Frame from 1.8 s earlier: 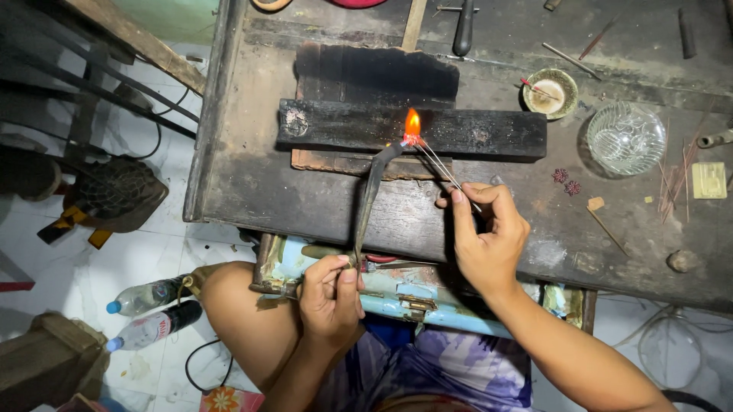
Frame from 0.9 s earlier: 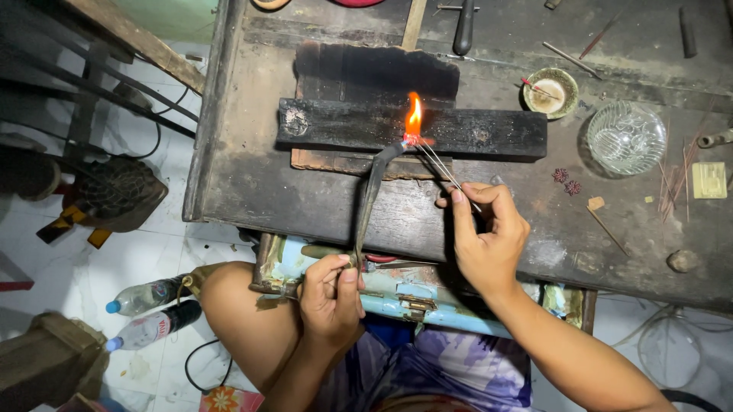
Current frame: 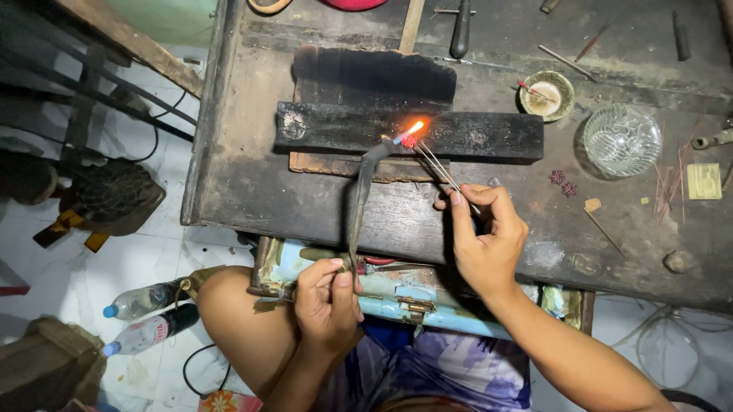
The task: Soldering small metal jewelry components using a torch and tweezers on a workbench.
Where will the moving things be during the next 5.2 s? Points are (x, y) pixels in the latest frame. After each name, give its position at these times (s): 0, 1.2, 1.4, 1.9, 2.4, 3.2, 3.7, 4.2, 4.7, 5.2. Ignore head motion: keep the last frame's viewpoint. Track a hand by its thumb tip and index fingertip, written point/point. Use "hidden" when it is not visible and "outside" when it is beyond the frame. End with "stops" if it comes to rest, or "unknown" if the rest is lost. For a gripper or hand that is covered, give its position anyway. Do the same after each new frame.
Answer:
gas soldering torch: (356, 223) (362, 223) (363, 223) (363, 224) (65, 250) hidden hidden hidden hidden hidden
metal tweezers: (448, 177) (450, 177) (448, 177) (448, 177) (454, 176) (455, 194) (433, 182) (363, 111) (369, 114) (371, 121)
left hand: (343, 277)/(339, 265) (349, 273)/(346, 260) (350, 274)/(347, 260) (349, 273)/(346, 260) (34, 263)/(5, 244) (123, 156)/(119, 150) (435, 209)/(449, 223) (335, 103)/(353, 105) (344, 103)/(357, 107) (343, 110)/(360, 116)
right hand: (459, 195)/(464, 203) (462, 195)/(467, 203) (461, 195)/(468, 204) (460, 195)/(467, 202) (465, 197)/(470, 205) (458, 226)/(471, 246) (439, 239)/(444, 240) (419, 241)/(421, 238) stops

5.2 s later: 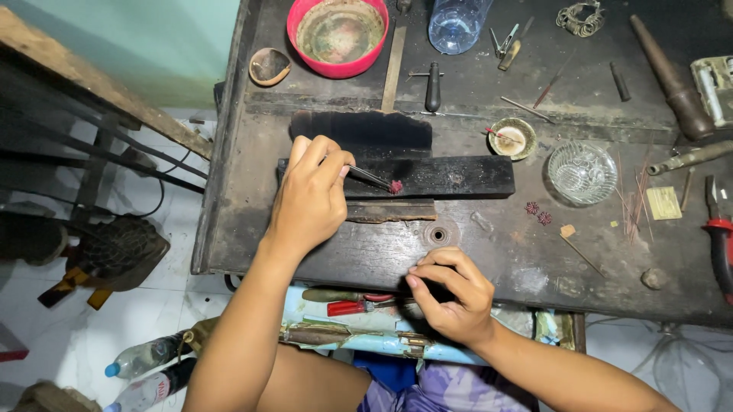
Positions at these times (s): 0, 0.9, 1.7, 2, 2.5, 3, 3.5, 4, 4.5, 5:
metal tweezers: (359, 173) (420, 240) (426, 261) (425, 261) (421, 258) (341, 172) (360, 173) (352, 178) (353, 191) (366, 208)
small flower-shaped metal jewelry piece: (395, 185) (400, 194) (402, 207) (403, 206) (405, 209) (391, 170) (396, 188) (393, 191) stops
left hand: (334, 166)/(349, 170) (430, 259)/(422, 262) (438, 285)/(424, 286) (438, 283)/(424, 286) (431, 278)/(420, 282) (320, 177)/(332, 177) (337, 164)/(351, 168) (330, 174)/(343, 176) (333, 198)/(342, 193) (354, 216)/(358, 211)
right hand: (412, 275)/(414, 274) (441, 285)/(446, 267) (455, 325)/(457, 297) (456, 326)/(458, 297) (448, 311)/(450, 285) (419, 297)/(417, 282) (411, 296)/(411, 282) (411, 298)/(411, 283) (409, 295)/(405, 283) (409, 294)/(404, 282)

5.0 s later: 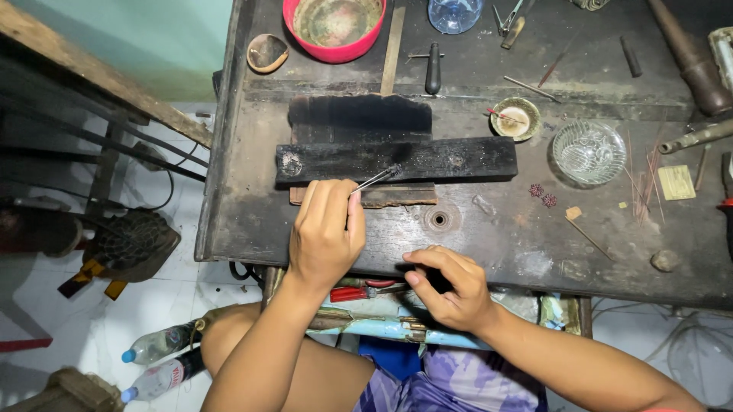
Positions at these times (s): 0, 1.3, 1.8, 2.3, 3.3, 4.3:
metal tweezers: (365, 184) (350, 171) (354, 153) (357, 154) (354, 161) (354, 161)
left hand: (354, 192)/(358, 187) (334, 176)/(340, 176) (335, 147)/(345, 149) (339, 149)/(347, 151) (337, 160)/(346, 161) (339, 160)/(346, 161)

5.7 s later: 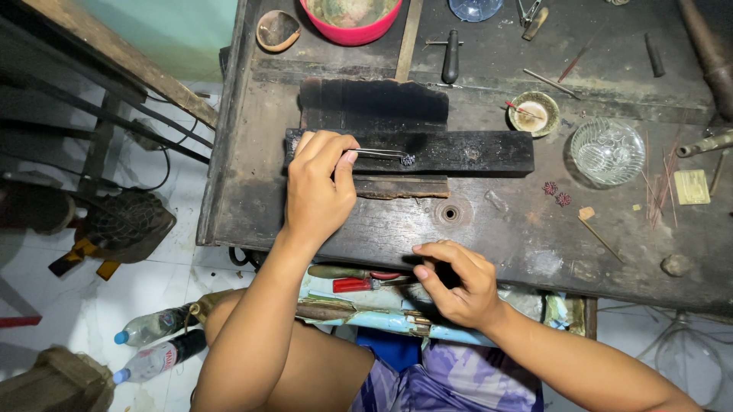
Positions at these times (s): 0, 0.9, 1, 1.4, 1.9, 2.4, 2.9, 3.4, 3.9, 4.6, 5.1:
metal tweezers: (368, 151) (369, 150) (369, 150) (368, 147) (344, 148) (302, 177) (328, 213) (375, 240) (395, 246) stops
clear ribbed glass bowl: (608, 152) (608, 152) (608, 152) (608, 152) (608, 152) (608, 152) (588, 176) (441, 221) stops
left hand: (350, 150)/(359, 151) (350, 149)/(360, 148) (350, 149)/(360, 148) (350, 148)/(359, 147) (332, 154)/(338, 149) (303, 180)/(298, 177) (333, 212)/(329, 211) (386, 240)/(381, 239) (400, 246)/(393, 246) stops
right hand: (419, 263)/(414, 251) (419, 264)/(415, 251) (419, 264)/(415, 252) (419, 264)/(415, 252) (480, 224)/(486, 209) (580, 177)/(663, 117) (559, 204)/(637, 131) (432, 258)/(472, 178) (428, 260)/(466, 190) (428, 259)/(465, 196) (427, 259)/(464, 197)

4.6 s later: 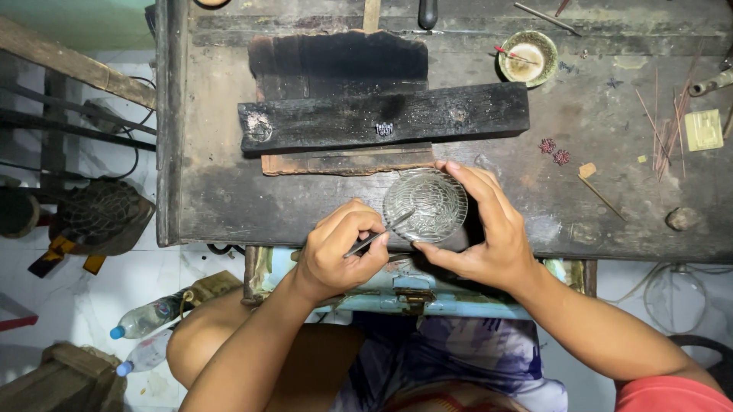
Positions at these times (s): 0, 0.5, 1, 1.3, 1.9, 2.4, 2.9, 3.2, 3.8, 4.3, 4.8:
metal tweezers: (380, 232) (381, 232) (377, 231) (315, 211) (325, 148) (336, 149) (341, 156) stops
clear ribbed glass bowl: (425, 205) (425, 205) (426, 205) (450, 199) (621, 89) stops
left hand: (384, 232)/(378, 233) (384, 232)/(379, 233) (381, 230)/(376, 230) (341, 201)/(333, 203) (326, 148)/(319, 153) (340, 147)/(335, 150) (345, 150)/(341, 150) (343, 149)/(340, 151) (350, 150)/(344, 151) stops
right hand: (416, 242)/(453, 168) (415, 242)/(452, 170) (416, 242)/(453, 169) (436, 237)/(489, 155) (590, 112)/(688, 55) (450, 210)/(463, 161) (344, 247)/(374, 161) (342, 252)/(364, 161) (342, 254)/(358, 166) stops

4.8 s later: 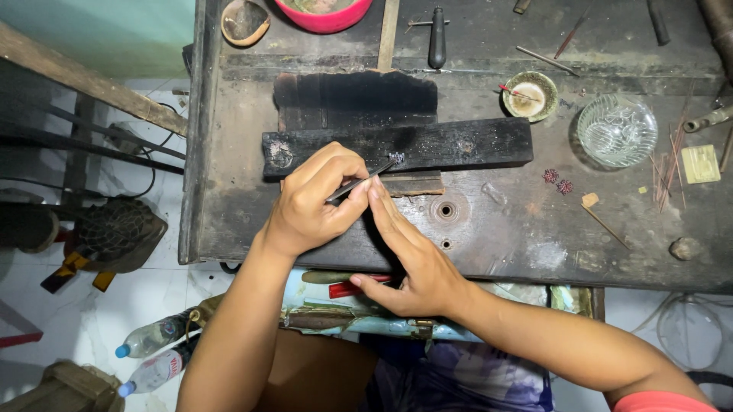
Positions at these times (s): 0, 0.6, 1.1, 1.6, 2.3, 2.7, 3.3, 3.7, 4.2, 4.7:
gas soldering torch: hidden hidden hidden hidden (206, 334) (453, 288) (482, 297) (451, 302) (439, 303) (421, 289)
metal tweezers: (360, 183) (381, 232) (379, 224) stops
red lighter: (345, 290) (345, 290) (345, 290) (345, 290) (345, 290) (367, 287) (379, 282) (401, 275) (422, 250) hidden
left hand: (367, 180)/(361, 180) (385, 236)/(386, 234) (68, 224)/(97, 217) (187, 165)/(194, 161) (305, 378)/(317, 363) (369, 312)/(377, 302) (376, 294)/(386, 299) (394, 260)/(412, 297) (413, 232)/(439, 266) (388, 324)/(383, 323)
right hand: (355, 276)/(373, 194) (373, 291)/(390, 273) (373, 315)/(390, 306) outside/(388, 405) (332, 401)/(333, 393) (429, 349)/(407, 351) (450, 385)/(469, 326) (432, 393)/(464, 344) (418, 393)/(453, 344) (401, 382)/(430, 316)

